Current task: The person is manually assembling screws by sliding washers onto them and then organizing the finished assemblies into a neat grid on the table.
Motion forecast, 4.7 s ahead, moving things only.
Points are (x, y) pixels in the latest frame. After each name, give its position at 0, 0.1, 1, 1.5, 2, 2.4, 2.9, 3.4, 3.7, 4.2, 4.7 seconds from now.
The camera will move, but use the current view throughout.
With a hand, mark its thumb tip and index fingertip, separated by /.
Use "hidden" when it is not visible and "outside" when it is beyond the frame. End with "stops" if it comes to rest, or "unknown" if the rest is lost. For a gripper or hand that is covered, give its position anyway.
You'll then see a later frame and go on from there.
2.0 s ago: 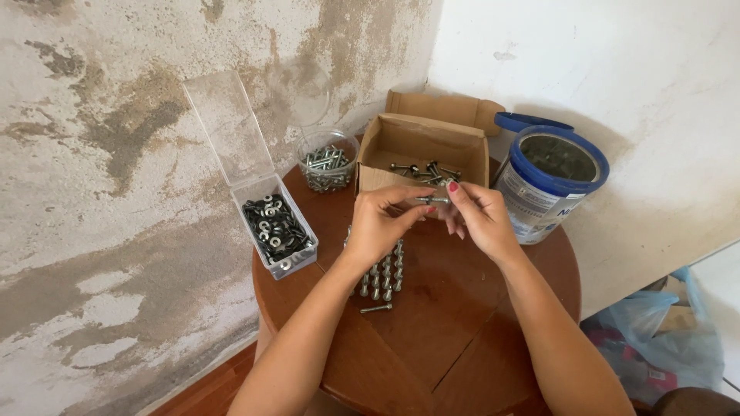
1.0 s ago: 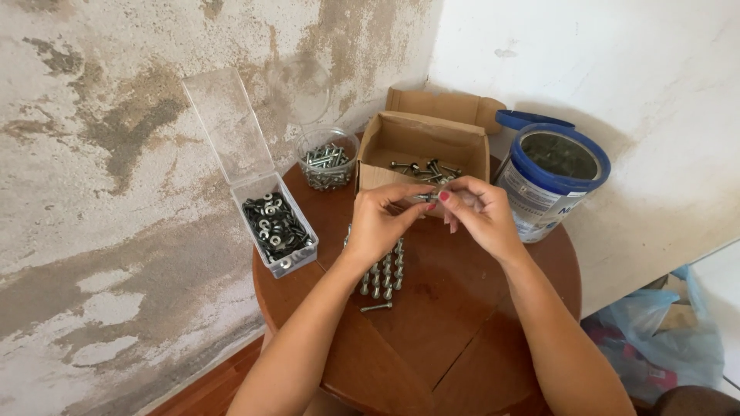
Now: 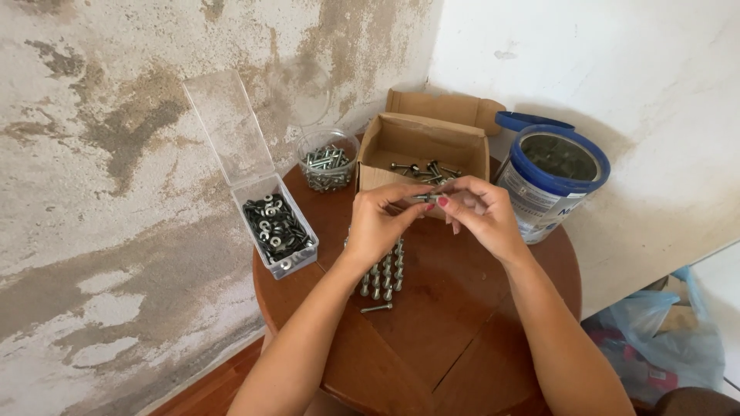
right hand: (441, 198)/(438, 193) (440, 201)/(440, 192) (446, 194)/(440, 192) (443, 195)/(434, 198) (444, 185)/(435, 213) (438, 199)/(438, 189) (444, 191)/(436, 213) (438, 206)/(436, 194) (442, 196)/(432, 203) (439, 200)/(437, 191) (443, 192)/(434, 208)

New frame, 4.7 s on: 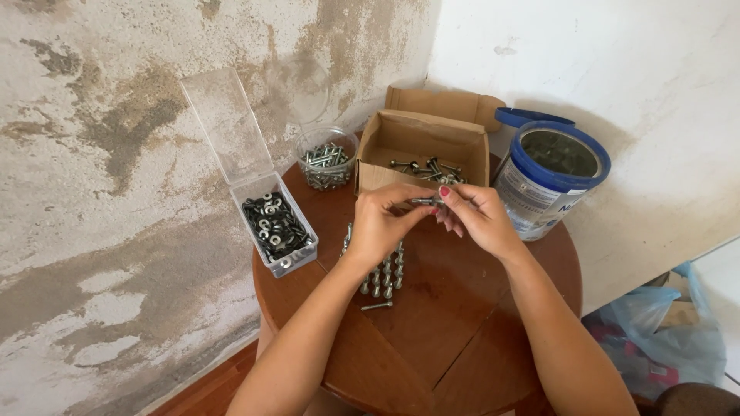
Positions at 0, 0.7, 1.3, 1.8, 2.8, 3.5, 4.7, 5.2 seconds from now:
right hand: (442, 190)/(433, 206) (441, 194)/(434, 198) (451, 189)/(446, 193) (436, 206)/(423, 208) (434, 214)/(427, 210) (437, 210)/(425, 211) (434, 217)/(428, 209) (430, 217)/(428, 212)

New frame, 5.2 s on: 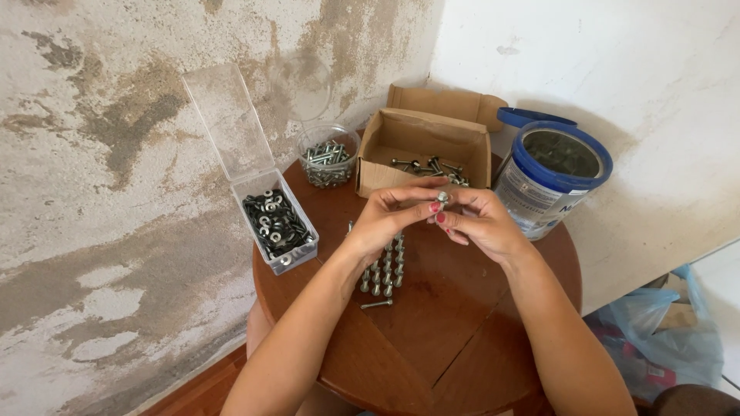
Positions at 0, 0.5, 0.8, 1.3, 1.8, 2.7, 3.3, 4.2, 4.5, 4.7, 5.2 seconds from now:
silver hex-head screw with washer: (442, 203) (440, 206) (439, 207) (439, 207) (441, 204) (472, 154) hidden hidden hidden hidden hidden
silver hex-head screw: (377, 304) (377, 304) (377, 304) (377, 304) (377, 304) (377, 304) (377, 304) (380, 311) (378, 325) (375, 321) (417, 239)
left hand: (440, 207)/(442, 190) (439, 205)/(442, 189) (438, 206)/(441, 189) (439, 206)/(443, 190) (442, 209)/(442, 191) (431, 187)/(423, 180) (419, 179)/(411, 174) (299, 184)/(299, 183) (274, 212)/(277, 208) (279, 210)/(274, 207) (348, 201)/(349, 184)
right hand: (432, 216)/(430, 211) (443, 212)/(434, 211) (437, 215)/(426, 209) (445, 213)/(430, 210) (428, 219)/(429, 209) (474, 170)/(471, 158) (396, 286)/(395, 277) (388, 314)/(391, 311) (383, 330)/(388, 323) (380, 325)/(383, 318) (417, 242)/(412, 231)

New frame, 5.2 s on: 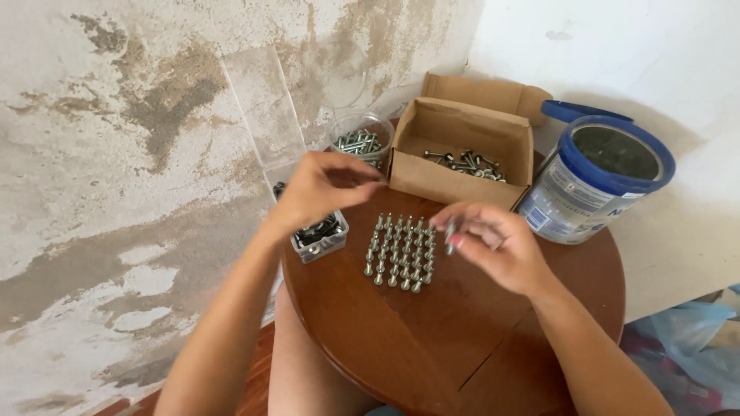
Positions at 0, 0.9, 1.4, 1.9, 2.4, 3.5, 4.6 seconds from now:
silver hex-head screw: (451, 236) (492, 178) (465, 175) (470, 176) (470, 185) stops
small metal and black rubber washer: (383, 181) (475, 173) (445, 175) (454, 174) (454, 184) (461, 187) (460, 187)
left hand: (381, 193)/(383, 176) (476, 175)/(472, 163) (448, 185)/(441, 165) (456, 184)/(454, 166) (462, 194)/(456, 174) (467, 196)/(463, 178) (465, 195)/(462, 178)
right hand: (451, 239)/(445, 227) (503, 180)/(502, 172) (480, 177)/(488, 165) (490, 186)/(487, 172) (486, 192)/(485, 181) stops

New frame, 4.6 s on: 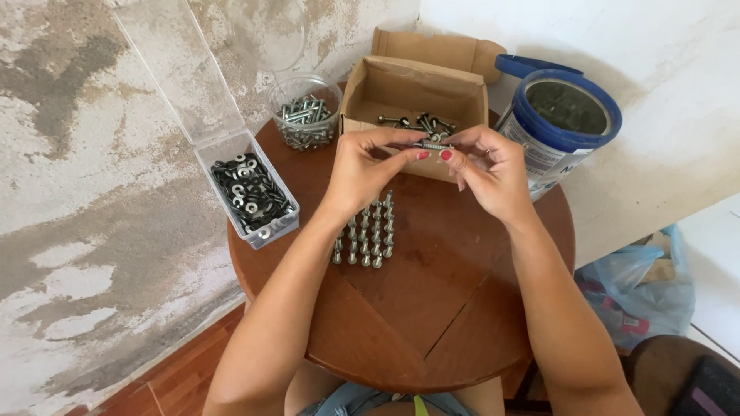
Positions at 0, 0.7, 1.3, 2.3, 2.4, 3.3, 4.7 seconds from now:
right hand: (445, 149)/(444, 141) (454, 139)/(447, 170) (449, 152)/(448, 147) (441, 152)/(446, 139) (442, 152)/(447, 140) (453, 132)/(446, 169) (453, 135)/(439, 166)

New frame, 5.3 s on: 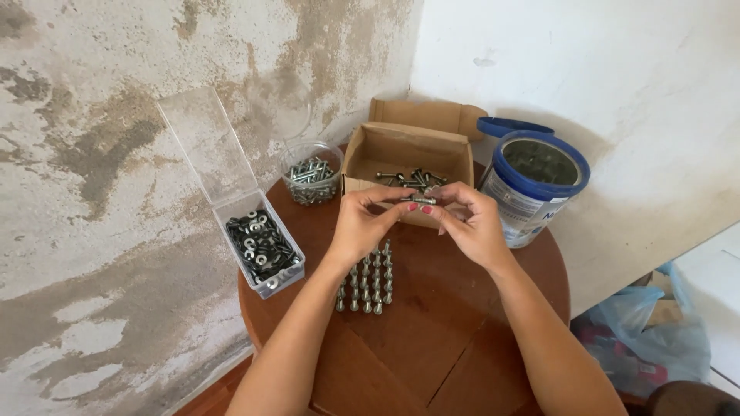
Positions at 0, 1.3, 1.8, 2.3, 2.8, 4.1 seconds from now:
right hand: (425, 208)/(431, 198) (428, 204)/(431, 192) (430, 198)/(429, 195) (436, 189)/(427, 218) (430, 200)/(424, 198) (432, 197)/(426, 206)

